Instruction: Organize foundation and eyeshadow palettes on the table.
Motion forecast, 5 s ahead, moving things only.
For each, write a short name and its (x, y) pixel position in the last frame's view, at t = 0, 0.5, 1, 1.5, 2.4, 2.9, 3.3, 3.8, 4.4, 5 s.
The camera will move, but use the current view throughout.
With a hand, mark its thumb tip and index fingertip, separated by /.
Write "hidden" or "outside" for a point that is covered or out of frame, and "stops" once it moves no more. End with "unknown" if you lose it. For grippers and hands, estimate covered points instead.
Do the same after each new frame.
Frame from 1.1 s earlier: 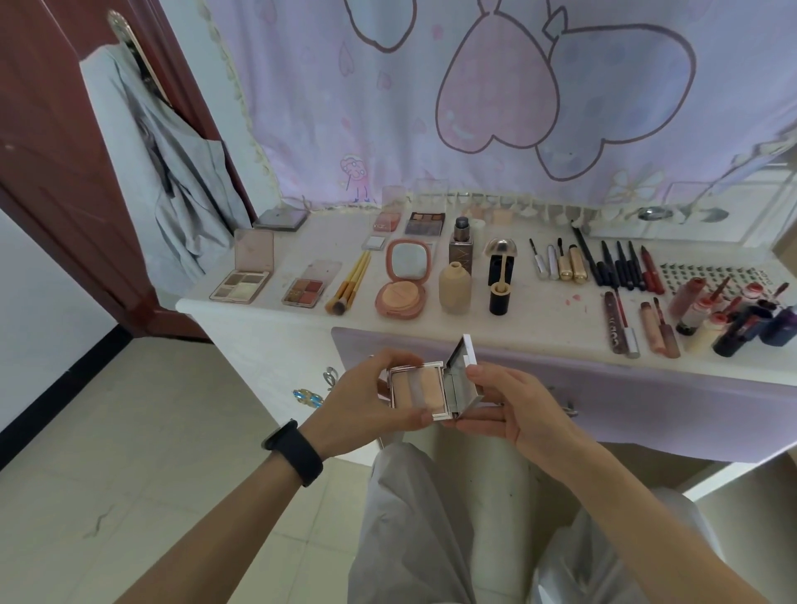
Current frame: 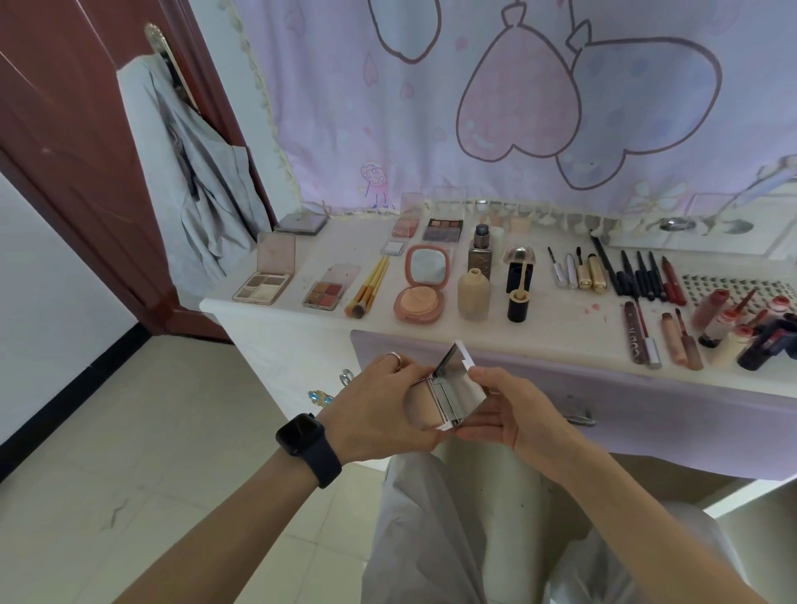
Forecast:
small white mirrored powder compact: (445, 394) (371, 320) (346, 221) (364, 213) stops
silver rectangular foundation compact: (301, 223) (301, 223) (301, 223) (301, 223) (301, 223) (301, 223) (301, 223) hidden hidden (405, 206)
left hand: (447, 430)/(439, 366) (388, 353)/(372, 316) (367, 236)/(343, 243) (378, 230)/(357, 236) (376, 226)/(352, 212) (341, 219)/(329, 212) (338, 230)/(326, 229) (334, 221)/(316, 216) (335, 187)/(317, 202) (390, 198)/(404, 203)
right hand: (458, 377)/(450, 385) (438, 358)/(441, 352) (443, 354)/(445, 331) (443, 349)/(445, 327) (442, 348)/(443, 327) (440, 351)/(442, 328) (443, 351)/(443, 329) (441, 349)/(441, 328) (441, 353)/(441, 330) (448, 347)/(444, 328)

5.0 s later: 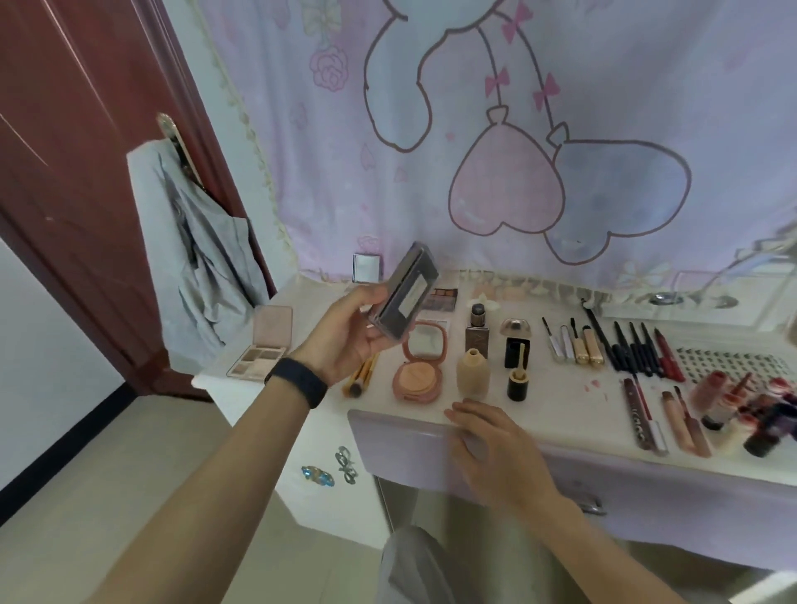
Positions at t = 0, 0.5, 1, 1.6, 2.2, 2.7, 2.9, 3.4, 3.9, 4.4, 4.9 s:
silver rectangular foundation compact: (403, 293) (486, 386) (517, 391) (536, 393) (507, 417) (489, 412) (483, 408) (408, 391) (272, 268) (283, 279) (299, 293)
left hand: (389, 294)/(402, 290) (473, 389)/(487, 353) (507, 411)/(495, 357) (538, 434)/(516, 403) (510, 424)/(495, 347) (486, 413)/(486, 353) (458, 408)/(467, 369) (421, 444)/(403, 346) (301, 273)/(278, 270) (307, 273)/(289, 272) (323, 287)/(301, 287)
right hand: (450, 433)/(445, 411) (514, 375)/(496, 368) (544, 402)/(543, 376) (526, 392)/(524, 366) (511, 402)/(495, 368) (500, 388)/(479, 363) (515, 360)/(496, 388) (413, 331)/(391, 349) (331, 265)/(340, 287) (350, 317)/(329, 320) (356, 322)/(323, 322)

